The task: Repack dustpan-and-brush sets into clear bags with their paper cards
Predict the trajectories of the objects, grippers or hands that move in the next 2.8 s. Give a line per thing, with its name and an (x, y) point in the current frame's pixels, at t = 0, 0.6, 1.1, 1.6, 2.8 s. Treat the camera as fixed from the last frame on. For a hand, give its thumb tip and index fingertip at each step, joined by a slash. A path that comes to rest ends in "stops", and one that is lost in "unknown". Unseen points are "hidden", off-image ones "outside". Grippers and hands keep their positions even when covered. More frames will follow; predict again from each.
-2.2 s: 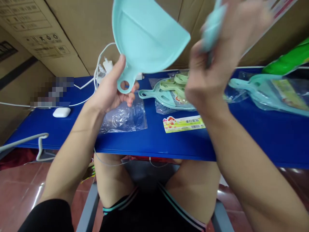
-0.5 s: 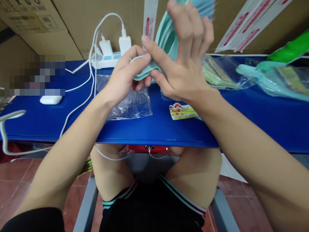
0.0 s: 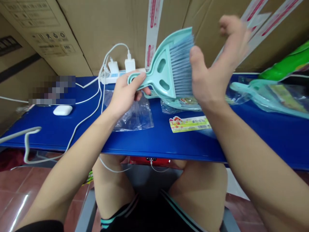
mint green dustpan: (167, 63) (162, 63) (163, 63) (160, 64) (155, 64)
mint green hand brush: (169, 69) (160, 71) (159, 70) (157, 70) (152, 69)
left hand: (149, 68)/(144, 83) (127, 51)/(129, 73) (141, 65)/(124, 78) (136, 64)/(122, 79) (102, 47)/(117, 69)
right hand: (191, 49)/(212, 26) (174, 61)/(172, 55) (170, 64)/(174, 56) (166, 67)/(173, 55) (165, 68)/(170, 56)

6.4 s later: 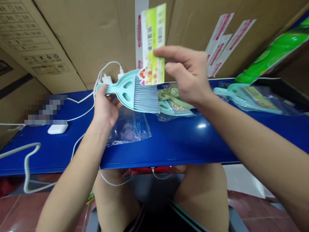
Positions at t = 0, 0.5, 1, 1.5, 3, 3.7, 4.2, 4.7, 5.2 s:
mint green dustpan: (134, 90) (135, 86) (140, 86) (142, 89) (145, 93) (141, 92) (142, 92) (143, 92) (165, 74)
mint green hand brush: (133, 92) (135, 89) (137, 89) (139, 91) (144, 95) (139, 93) (140, 94) (140, 94) (163, 77)
yellow printed paper card: (153, 45) (148, 84) (153, 84) (155, 86) (157, 87) (150, 90) (152, 91) (155, 91) (178, 74)
left hand: (103, 80)/(110, 84) (103, 82)/(111, 83) (107, 81)/(110, 79) (111, 82)/(114, 80) (116, 83)/(121, 86) unknown
right hand: (159, 66)/(147, 60) (148, 90)/(147, 85) (151, 84)/(158, 84) (153, 89)/(145, 84) (153, 83)/(158, 89) (147, 96)/(146, 82) (145, 95)/(151, 78) (146, 97)/(146, 82) (167, 81)/(169, 68)

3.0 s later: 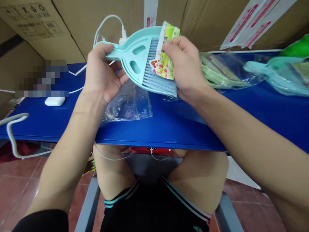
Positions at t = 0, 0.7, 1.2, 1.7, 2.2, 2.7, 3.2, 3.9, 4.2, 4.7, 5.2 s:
mint green dustpan: (147, 59) (143, 59) (144, 58) (145, 58) (178, 27) (171, 51) (164, 61) (154, 58) (154, 53) (151, 63) (160, 64)
mint green hand brush: (146, 62) (140, 61) (141, 62) (141, 62) (175, 33) (168, 57) (160, 69) (150, 69) (151, 66) (147, 73) (156, 71)
yellow printed paper card: (165, 52) (155, 57) (158, 58) (161, 58) (200, 27) (192, 44) (182, 56) (170, 58) (173, 53) (165, 64) (177, 58)
clear plastic bag: (128, 103) (128, 103) (128, 103) (128, 103) (128, 103) (125, 93) (119, 82) (116, 88) (119, 90) (125, 92) (127, 90)
right hand: (160, 44)/(165, 52) (149, 64)/(152, 44) (147, 62)/(159, 38) (148, 65)/(150, 44) (181, 39)/(186, 16) (177, 59)/(172, 40) (169, 70)/(163, 51) (160, 74)/(153, 51) (163, 70)/(153, 45) (159, 73)/(149, 54) (165, 66)/(162, 50)

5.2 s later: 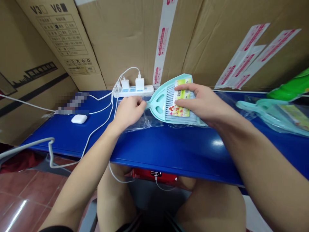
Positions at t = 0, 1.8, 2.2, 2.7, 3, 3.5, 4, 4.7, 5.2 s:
mint green dustpan: (169, 101) (171, 76) (171, 82) (165, 84) (164, 89) (164, 90) (165, 87) (166, 87) (178, 87)
mint green hand brush: (165, 105) (169, 80) (167, 85) (163, 87) (162, 89) (161, 91) (161, 90) (163, 89) (173, 89)
yellow printed paper card: (182, 98) (189, 87) (185, 89) (174, 96) (169, 96) (169, 97) (171, 96) (171, 94) (185, 90)
clear plastic bag: (142, 117) hidden (147, 67) (147, 69) (143, 72) (144, 80) (149, 76) (148, 78) (167, 85)
right hand: (173, 103)/(170, 91) (177, 90)/(185, 70) (174, 92)/(180, 77) (167, 95)/(177, 76) (176, 87)/(191, 77) (175, 91)/(176, 86) (177, 87)/(178, 84) (183, 82)/(178, 83) (195, 83)/(190, 84)

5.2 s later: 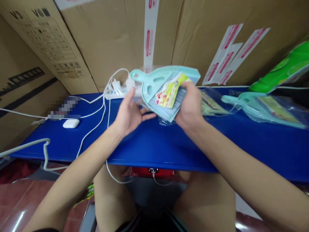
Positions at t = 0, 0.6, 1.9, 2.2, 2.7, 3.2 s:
mint green dustpan: (164, 88) (159, 95) (150, 95) (149, 96) (152, 99) (150, 96)
mint green hand brush: (160, 90) (155, 97) (148, 96) (148, 97) (150, 101) (148, 97)
yellow printed paper card: (171, 90) (169, 95) (170, 94) (166, 96) (165, 96) (163, 95)
clear plastic bag: (152, 87) (146, 98) (146, 98) (145, 99) (147, 102) (147, 98)
left hand: (140, 88)/(145, 91) (123, 89)/(126, 93) (120, 91)/(120, 91) (121, 91)/(121, 92) (122, 91)/(123, 95) unknown
right hand: (179, 83)/(175, 84) (169, 85)/(168, 88) (169, 85)/(175, 82) (159, 98)/(156, 90) (155, 99)/(159, 85) (160, 99)/(155, 86)

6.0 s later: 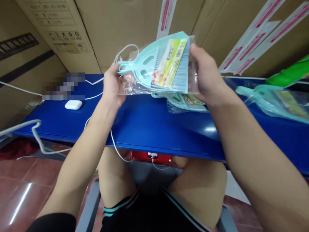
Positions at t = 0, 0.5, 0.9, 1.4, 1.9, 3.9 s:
mint green dustpan: (157, 64) (152, 66) (154, 70) (157, 73) (156, 72) (158, 89)
mint green hand brush: (154, 67) (150, 69) (152, 71) (155, 74) (154, 73) (156, 91)
yellow printed paper card: (170, 63) (164, 66) (166, 75) (168, 74) (166, 73) (161, 81)
clear plastic bag: (159, 68) (166, 68) (163, 76) (161, 76) (164, 76) (160, 86)

